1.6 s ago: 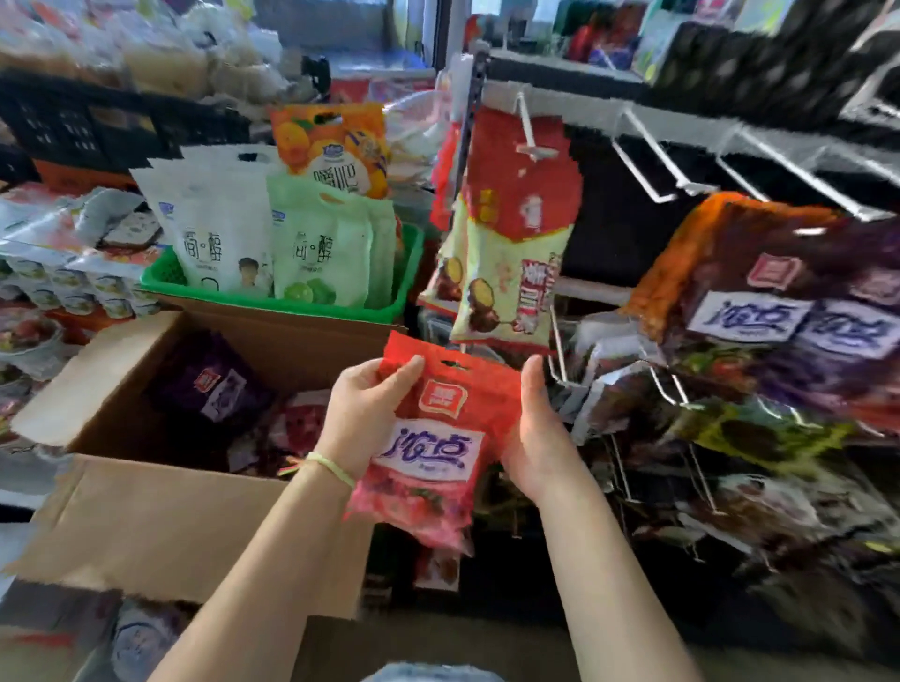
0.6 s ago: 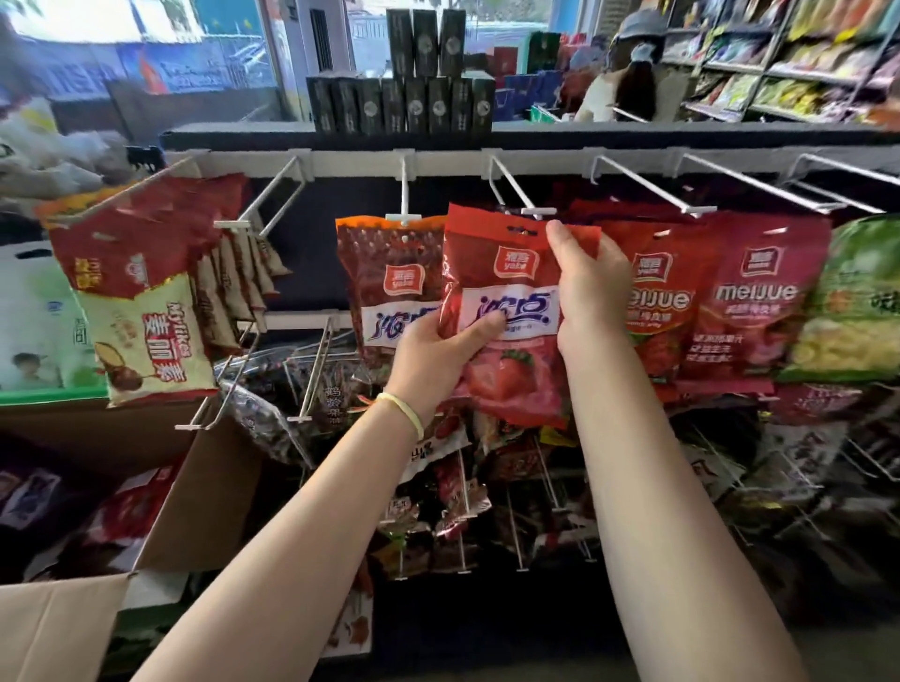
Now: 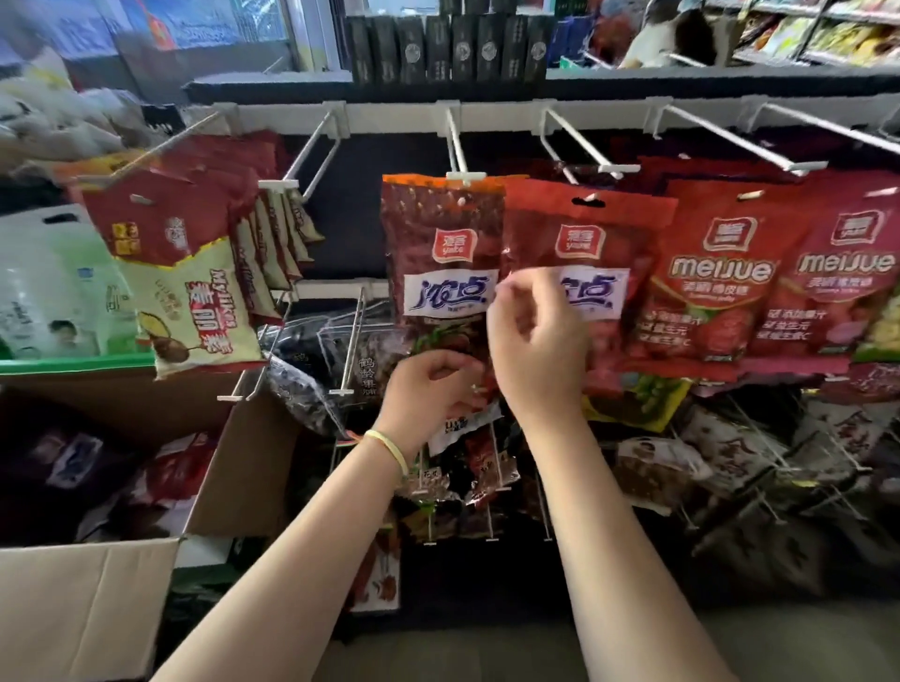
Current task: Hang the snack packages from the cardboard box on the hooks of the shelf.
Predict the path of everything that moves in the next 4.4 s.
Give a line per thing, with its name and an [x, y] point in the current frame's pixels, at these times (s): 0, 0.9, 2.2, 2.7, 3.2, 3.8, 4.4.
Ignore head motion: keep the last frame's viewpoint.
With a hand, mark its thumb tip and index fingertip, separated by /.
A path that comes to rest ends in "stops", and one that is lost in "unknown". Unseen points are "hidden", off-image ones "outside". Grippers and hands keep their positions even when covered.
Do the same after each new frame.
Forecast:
dark brown candy bag: hidden outside [57, 502] [455, 359] [464, 298] [436, 292] [436, 292]
left hand: [478, 366]/[481, 373] outside outside/[38, 414] [440, 371]/[438, 355] [444, 301]/[446, 305] [322, 396]/[332, 401] outside
right hand: [508, 290]/[502, 294] [54, 541]/[84, 549] [87, 431]/[115, 410] [481, 269]/[484, 267] [484, 211]/[486, 220] [323, 349]/[318, 362] [15, 488]/outside

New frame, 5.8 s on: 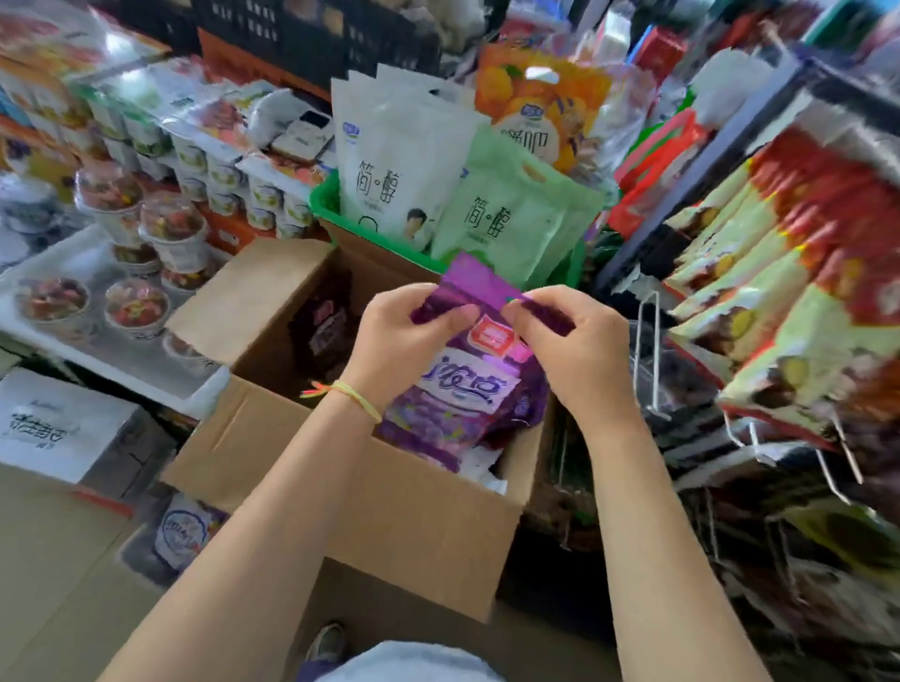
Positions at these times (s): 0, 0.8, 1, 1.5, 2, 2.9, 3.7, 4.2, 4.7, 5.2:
purple blueberry candy bag: [464, 368] outside outside outside outside hidden hidden hidden hidden outside
red strawberry candy bag: [452, 396] [452, 396] [452, 396] [452, 396] [452, 396] [452, 396] [422, 378] [432, 326] [607, 425] outside
left hand: [478, 308]/[471, 314] outside outside outside outside [476, 422]/[469, 425] [378, 388]/[365, 404] [429, 352]/[423, 335] [629, 347]/[574, 393] outside
right hand: [505, 308]/[509, 310] outside outside outside outside [547, 435]/[528, 441] [441, 408]/[437, 401] [474, 317]/[448, 298] [694, 411]/[677, 402] outside

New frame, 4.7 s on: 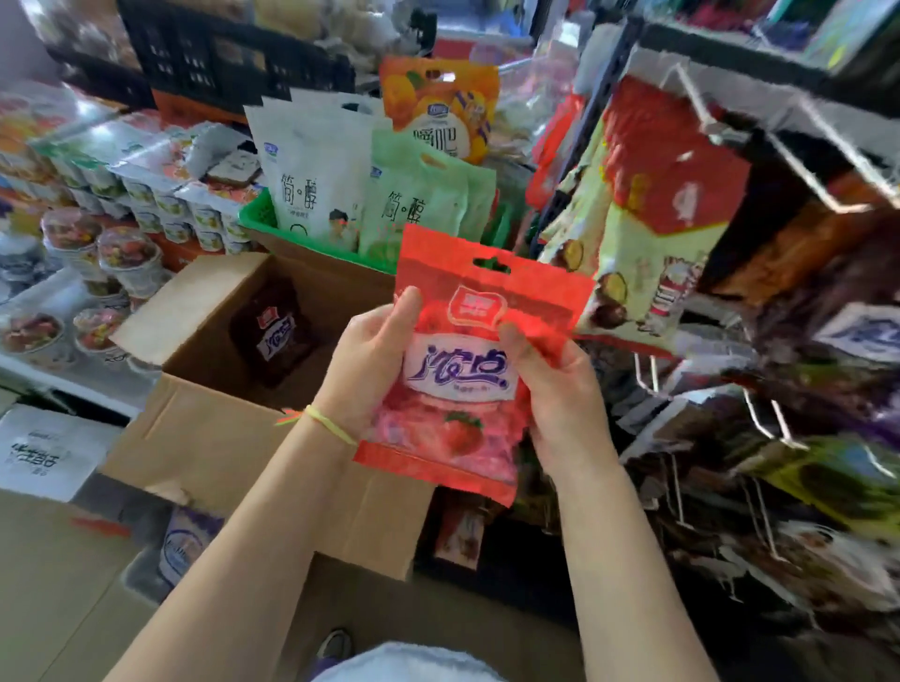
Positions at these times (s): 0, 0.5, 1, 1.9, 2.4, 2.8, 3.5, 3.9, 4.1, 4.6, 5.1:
red strawberry candy bag: [464, 366] outside [897, 368] [868, 363] stops
purple blueberry candy bag: [443, 375] [443, 375] [443, 375] [443, 375] [443, 375] [441, 373] [414, 328] [487, 367] [603, 418] outside outside
left hand: [424, 274]/[432, 340] outside outside [540, 395]/[549, 412] [342, 380]/[338, 393] [347, 382]/[337, 399] [393, 336]/[392, 319] [494, 340]/[479, 326] [642, 386]/[611, 370] outside outside
right hand: [497, 328]/[488, 323] outside outside [586, 401]/[576, 428] [387, 398]/[421, 388] [425, 403]/[442, 376] [409, 354]/[396, 302] [536, 333]/[523, 319] [701, 369]/[679, 356] outside outside

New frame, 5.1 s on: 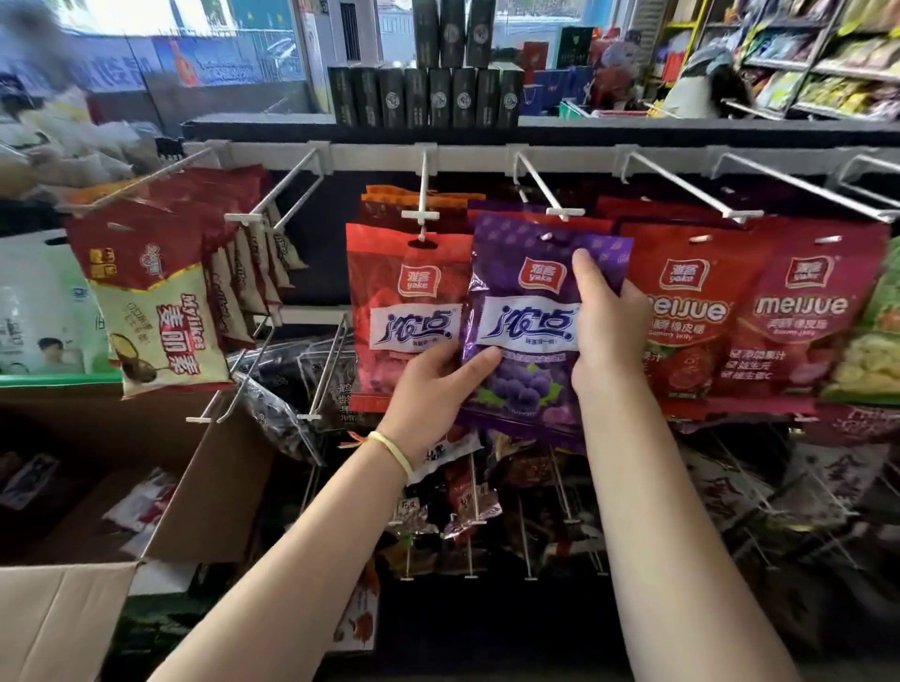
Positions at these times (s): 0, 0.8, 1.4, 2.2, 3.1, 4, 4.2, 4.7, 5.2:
purple blueberry candy bag: [534, 329] [587, 317] stops
dark brown candy bag: [28, 478] [28, 478] [28, 478] [21, 478] [63, 435] [432, 320] [428, 332] [396, 315] [396, 315]
left hand: [494, 350]/[497, 354] [206, 448]/[226, 451] outside outside outside [413, 334]/[411, 327] [409, 345]/[409, 346] [223, 402]/[241, 417] [37, 511]/[37, 526]
right hand: [578, 252]/[571, 270] [252, 461]/[232, 474] outside outside [45, 382]/[57, 377] [467, 231]/[467, 250] [464, 242]/[472, 256] [240, 383]/[223, 388] [87, 508]/[107, 502]

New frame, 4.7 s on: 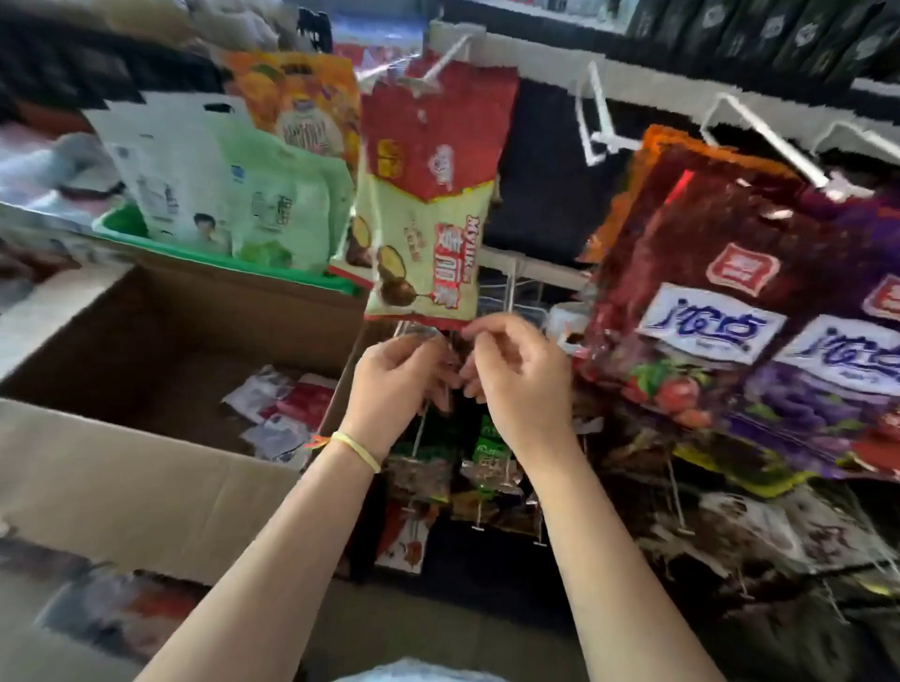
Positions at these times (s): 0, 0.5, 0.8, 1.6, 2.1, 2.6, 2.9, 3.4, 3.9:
red strawberry candy bag: [302, 404] [302, 404] [276, 395] [188, 402] [194, 361] [541, 437] [831, 425] outside outside
left hand: [436, 342]/[453, 363] [191, 394]/[187, 407] [194, 398]/[189, 413] [184, 364]/[199, 343] [197, 309]/[189, 316] [533, 431]/[535, 405] [759, 403]/[735, 380] [879, 372]/[824, 355] [812, 333]/[796, 306]
right hand: [483, 331]/[465, 332] [237, 402]/[249, 399] [275, 407]/[300, 384] [193, 354]/[198, 366] [282, 318]/[299, 303] [593, 337]/[597, 334] outside/[897, 307] outside outside

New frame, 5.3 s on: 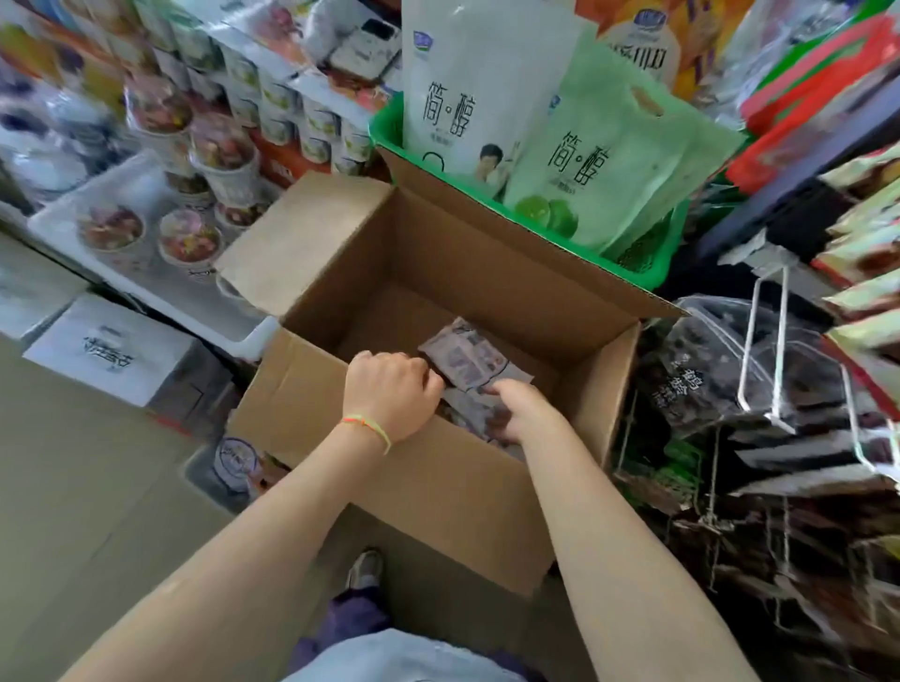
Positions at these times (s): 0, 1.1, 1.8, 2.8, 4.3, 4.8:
White Rabbit candy bag: [472, 360] [582, 348] [751, 423] outside outside outside
left hand: [430, 372]/[407, 400] [596, 244]/[614, 277] [840, 327]/[820, 340] outside outside [732, 360]/[725, 358]
right hand: [482, 393]/[482, 401] [740, 284]/[717, 270] [896, 331]/[886, 318] outside outside [885, 462]/[858, 471]

